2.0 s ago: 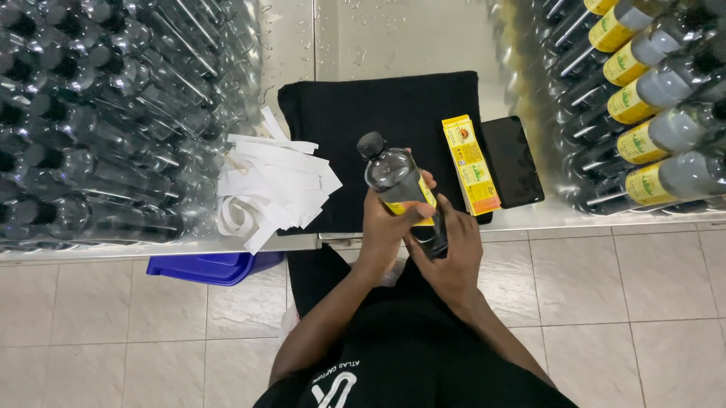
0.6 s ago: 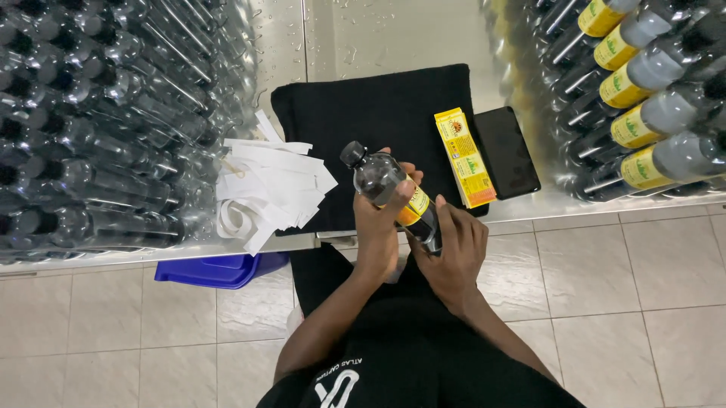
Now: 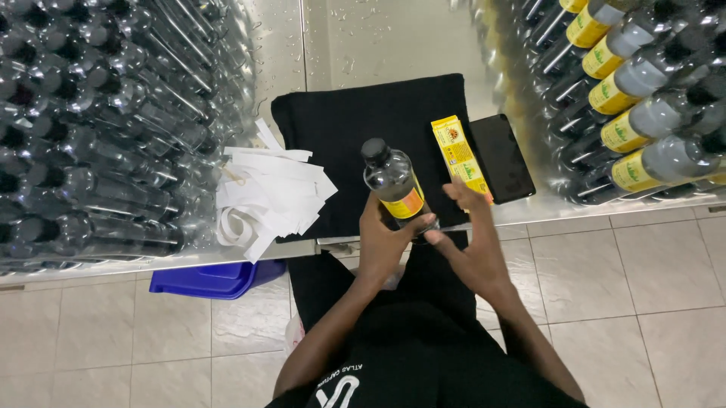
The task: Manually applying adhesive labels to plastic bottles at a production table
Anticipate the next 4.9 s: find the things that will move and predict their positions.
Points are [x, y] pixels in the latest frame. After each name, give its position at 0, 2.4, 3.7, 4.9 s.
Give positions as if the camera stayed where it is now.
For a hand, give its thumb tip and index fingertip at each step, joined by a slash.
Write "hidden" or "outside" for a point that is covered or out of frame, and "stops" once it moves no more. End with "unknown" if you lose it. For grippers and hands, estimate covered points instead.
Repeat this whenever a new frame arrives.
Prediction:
left hand: [432, 221]/[398, 185] [388, 197]/[387, 191] [365, 231]/[368, 223] [377, 196]/[374, 180]
right hand: [426, 236]/[459, 179] outside [361, 130]/[393, 116] [399, 179]/[410, 161]

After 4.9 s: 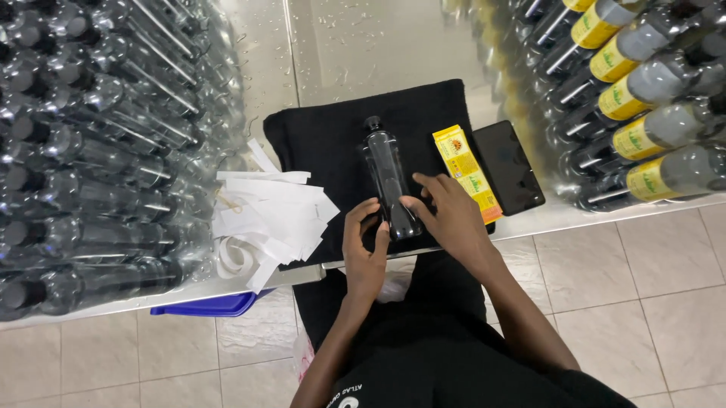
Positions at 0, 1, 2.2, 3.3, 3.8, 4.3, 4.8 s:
clear plastic bottle with black cap: [417, 156] [398, 181] [386, 172] stops
yellow adhesive label with white back: [467, 173] [454, 210] [460, 223] [446, 225] [438, 247] [411, 239] [421, 220]
white label backing paper: hidden hidden hidden hidden hidden [393, 257] [338, 217]
left hand: [382, 223]/[378, 207] [420, 205]/[414, 189] [421, 218]/[426, 203] [461, 272]/[462, 249] [425, 275]/[443, 241] [388, 256]/[406, 225] [308, 201]/[333, 193]
right hand: [403, 201]/[414, 180] [487, 220]/[489, 213] [505, 217]/[502, 217] [496, 238]/[493, 227] [436, 271]/[434, 259] [413, 252]/[409, 239] [459, 236]/[458, 225]

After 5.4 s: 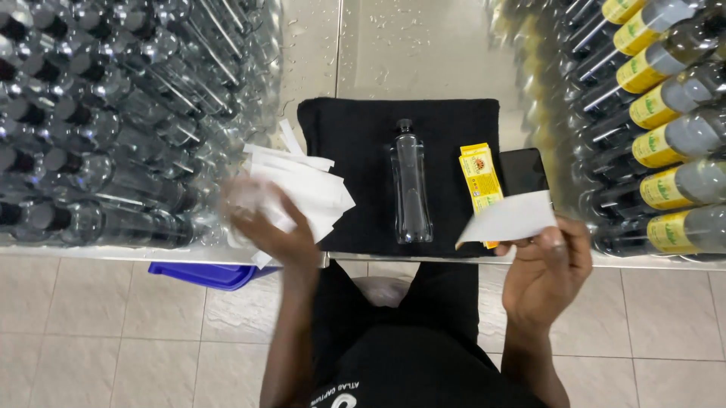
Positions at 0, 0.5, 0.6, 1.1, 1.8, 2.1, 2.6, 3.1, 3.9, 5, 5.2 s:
clear plastic bottle with black cap: [411, 182] [411, 182] [411, 182] [411, 182] [411, 182] [411, 182] [411, 182] [411, 182] [411, 182] [461, 177] [451, 188]
yellow adhesive label with white back: [509, 219] [422, 229] [399, 200] [408, 216] [414, 187] [414, 174] [415, 174] [415, 174] [412, 171] [454, 206] [452, 220]
left hand: [290, 196]/[260, 188] [425, 241]/[412, 212] [404, 224]/[393, 199] [383, 226]/[384, 208] [386, 188]/[376, 175] [389, 173]/[380, 163] [390, 170]/[382, 169] [392, 169]/[383, 170] [395, 172]/[384, 166] [431, 232]/[428, 224] [420, 219]/[422, 215]
right hand: [551, 230]/[550, 221] [422, 264]/[427, 225] [413, 276]/[415, 230] [437, 235]/[430, 228] [439, 183]/[446, 176] [437, 169]/[443, 163] [438, 168]/[448, 164] [439, 169]/[450, 165] [424, 171]/[436, 179] [427, 243]/[436, 204] [411, 243]/[440, 209]

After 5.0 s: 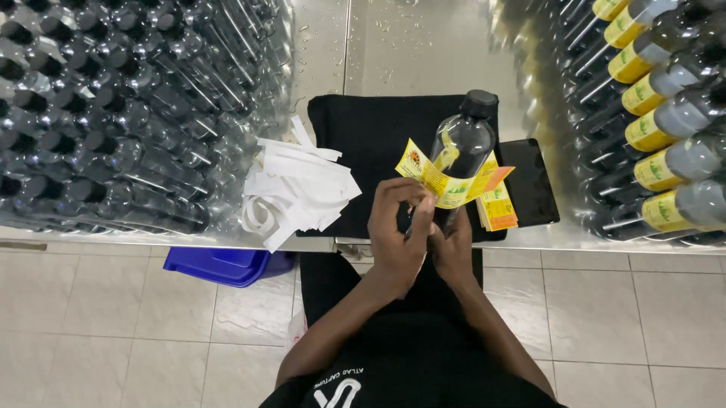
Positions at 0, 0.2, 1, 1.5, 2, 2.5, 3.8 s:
clear plastic bottle with black cap: [459, 162] [451, 175] [397, 210] [390, 216] [402, 202] [406, 204] [408, 202]
yellow adhesive label with white back: [451, 185] [451, 199] [417, 230] [408, 237] [416, 221] [414, 224] [416, 210]
left hand: [429, 203]/[427, 198] [418, 190]/[421, 189] [351, 207]/[390, 165] [359, 232]/[364, 140] [416, 215]/[388, 161] [429, 222]/[398, 156] [434, 210]/[414, 164]
right hand: [428, 223]/[436, 190] [414, 227]/[441, 196] [397, 236]/[430, 203] [393, 258]/[421, 219] [400, 268]/[424, 224] [410, 266]/[424, 221] [412, 248]/[445, 206]

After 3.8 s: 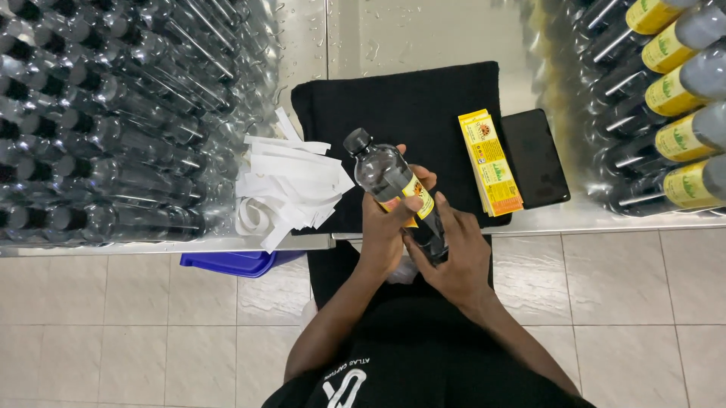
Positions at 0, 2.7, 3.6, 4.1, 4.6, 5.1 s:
clear plastic bottle with black cap: hidden hidden [257, 88] [398, 147] [402, 155] [394, 145]
left hand: [424, 205]/[403, 152] [394, 199]/[385, 184] [432, 175]/[419, 155] [531, 213]/[539, 176] [406, 198]/[414, 193] [393, 177]/[381, 151]

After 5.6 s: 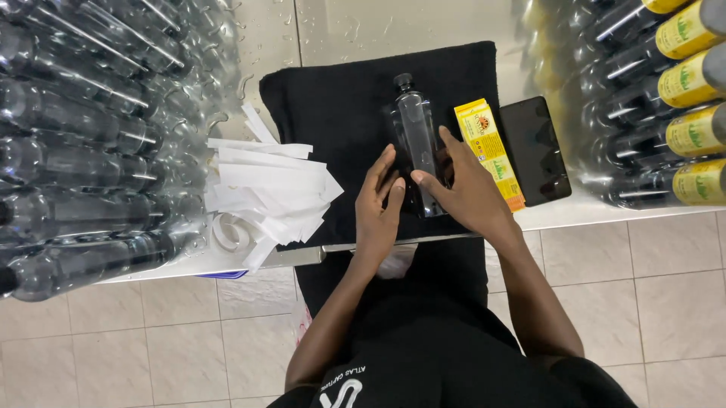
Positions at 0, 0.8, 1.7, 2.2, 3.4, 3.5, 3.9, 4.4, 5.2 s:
clear plastic bottle with black cap: [419, 146] [401, 155] [409, 161] stops
yellow adhesive label with white back: [490, 154] [490, 154] [485, 164] [487, 202] [459, 219] [436, 222] [442, 238] [442, 246] [466, 255]
narrow white paper strip: hidden hidden hidden hidden [503, 217] [490, 237] hidden hidden hidden
left hand: [403, 181]/[393, 150] [388, 186]/[385, 159] [411, 193]/[394, 157] [454, 197]/[450, 180] [427, 206]/[429, 188] [402, 202]/[403, 183] [418, 208]/[405, 177] [431, 220]/[414, 184] [467, 236]/[472, 228]
right hand: [414, 173]/[441, 134] [402, 183]/[420, 148] [509, 186]/[506, 176] [483, 209]/[496, 191] [524, 219]/[519, 213] [509, 243]/[505, 235] [441, 262]/[464, 229] [446, 227]/[464, 215] [529, 261]/[512, 248]

